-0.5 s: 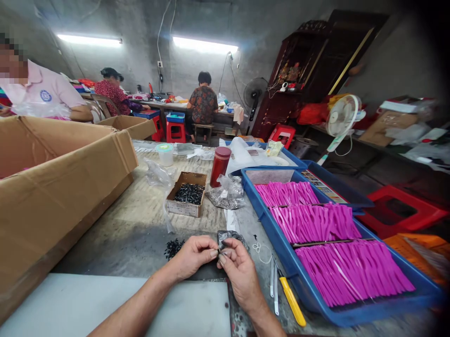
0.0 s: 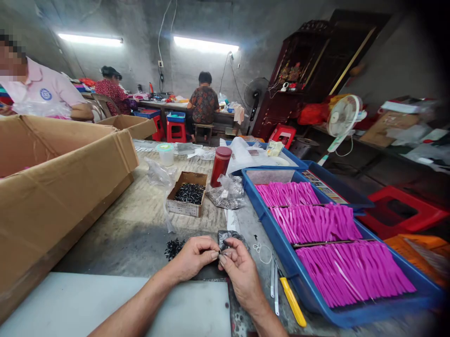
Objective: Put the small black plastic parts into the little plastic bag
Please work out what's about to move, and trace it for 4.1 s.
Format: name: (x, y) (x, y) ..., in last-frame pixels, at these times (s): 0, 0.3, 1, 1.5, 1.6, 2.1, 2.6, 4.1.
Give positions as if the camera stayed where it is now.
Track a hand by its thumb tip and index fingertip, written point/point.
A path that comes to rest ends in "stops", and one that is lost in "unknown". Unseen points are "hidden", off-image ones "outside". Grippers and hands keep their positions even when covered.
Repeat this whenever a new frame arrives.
left hand: (221, 253)/(221, 264) (221, 254)/(221, 264) (217, 250)/(216, 259) (185, 193)/(189, 196) (185, 192)/(189, 193) (187, 241)/(189, 243) (186, 243)/(189, 247) (190, 240)/(193, 245)
right hand: (221, 255)/(225, 243) (221, 256)/(225, 243) (222, 252)/(226, 240) (230, 250)/(233, 241) stops

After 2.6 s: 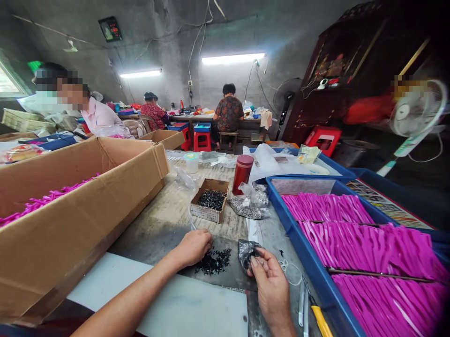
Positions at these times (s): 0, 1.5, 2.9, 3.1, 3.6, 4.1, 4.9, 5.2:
left hand: (207, 245)/(209, 249) (210, 243)/(213, 248) (206, 233)/(209, 237) (210, 245)/(212, 249) (210, 247)/(214, 251) (210, 235)/(210, 234) (221, 238)/(223, 232) (225, 246)/(228, 242)
right hand: (252, 257)/(254, 250) (252, 258)/(254, 251) (251, 258)/(253, 251) (251, 258)/(252, 251) (252, 258)/(253, 251) (252, 258)/(253, 252) (263, 255)/(262, 252) (259, 261)/(251, 261)

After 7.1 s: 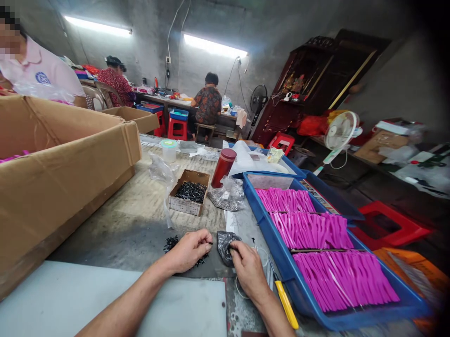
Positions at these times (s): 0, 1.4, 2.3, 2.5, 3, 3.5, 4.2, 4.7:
left hand: (208, 246)/(209, 249) (219, 258)/(217, 265) (219, 261)/(217, 269) (218, 260)/(217, 268) (209, 248)/(210, 254) (186, 189)/(189, 189) (187, 246)/(190, 250) (195, 238)/(196, 240)
right hand: (235, 251)/(228, 249) (225, 261)/(220, 256) (225, 265)/(220, 259) (224, 264)/(219, 258) (229, 258)/(226, 248) (241, 254)/(240, 246) stops

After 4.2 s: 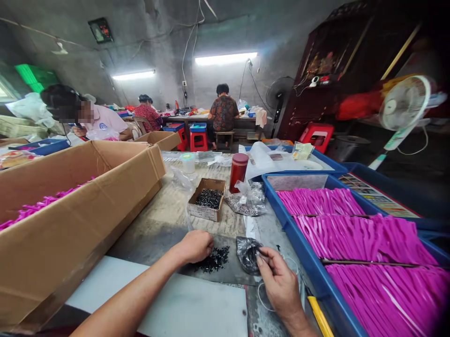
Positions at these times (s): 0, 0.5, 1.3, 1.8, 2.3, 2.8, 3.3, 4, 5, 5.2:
little clear plastic bag of dark parts: (248, 254) (248, 254) (246, 250) (246, 251) (245, 252) (244, 252) (241, 247) stops
left hand: (206, 249)/(209, 254) (211, 242)/(213, 243) (219, 246)/(227, 246) (222, 251)/(230, 251) (222, 254)/(229, 257) (226, 257)/(228, 260) (231, 258)/(232, 260) stops
right hand: (261, 259)/(259, 251) (261, 258)/(258, 254) (257, 261)/(250, 262) (259, 260)/(251, 261) (254, 256)/(247, 251) (254, 252)/(249, 253) (242, 254)/(238, 257) (239, 253)/(238, 257) stops

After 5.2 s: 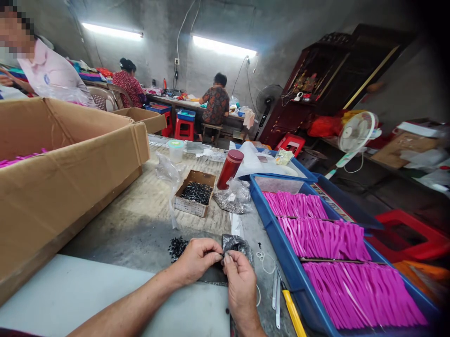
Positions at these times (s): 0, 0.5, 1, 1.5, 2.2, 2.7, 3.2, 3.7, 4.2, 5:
left hand: (219, 256)/(223, 261) (214, 245)/(213, 249) (190, 189)/(194, 190) (199, 244)/(204, 246) (201, 239)/(200, 241) (203, 231)/(197, 231) (222, 223)/(225, 228) (233, 219)/(235, 222) (237, 230)/(238, 236) (224, 249)/(229, 257)
right hand: (227, 255)/(224, 257) (234, 254)/(231, 249) (244, 255)/(240, 250) (244, 254)/(240, 251) (244, 254)/(239, 251) (247, 253)/(242, 250) (251, 250)/(245, 249) (250, 250)/(244, 248) (251, 249)/(245, 248) (231, 252)/(227, 256)

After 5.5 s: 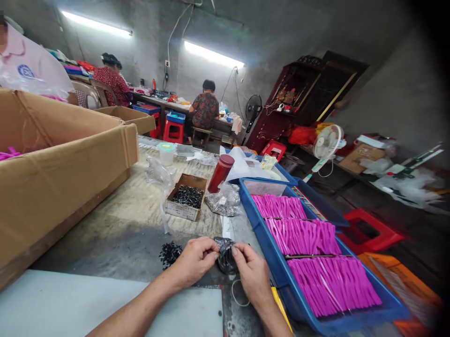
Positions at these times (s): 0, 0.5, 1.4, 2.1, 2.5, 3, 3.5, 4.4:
left hand: (214, 253)/(217, 260) (212, 251)/(215, 258) (215, 255)/(216, 261) (225, 259)/(221, 263) (226, 261)/(223, 264) (226, 261)/(222, 265) (225, 264)/(223, 270) (224, 266)/(222, 274)
right hand: (234, 250)/(229, 254) (230, 256)/(225, 258) (234, 257)/(225, 251) (229, 262)/(226, 254) (228, 262)/(226, 255) (228, 264)/(226, 257) (229, 268)/(225, 261) (227, 267)/(224, 258)

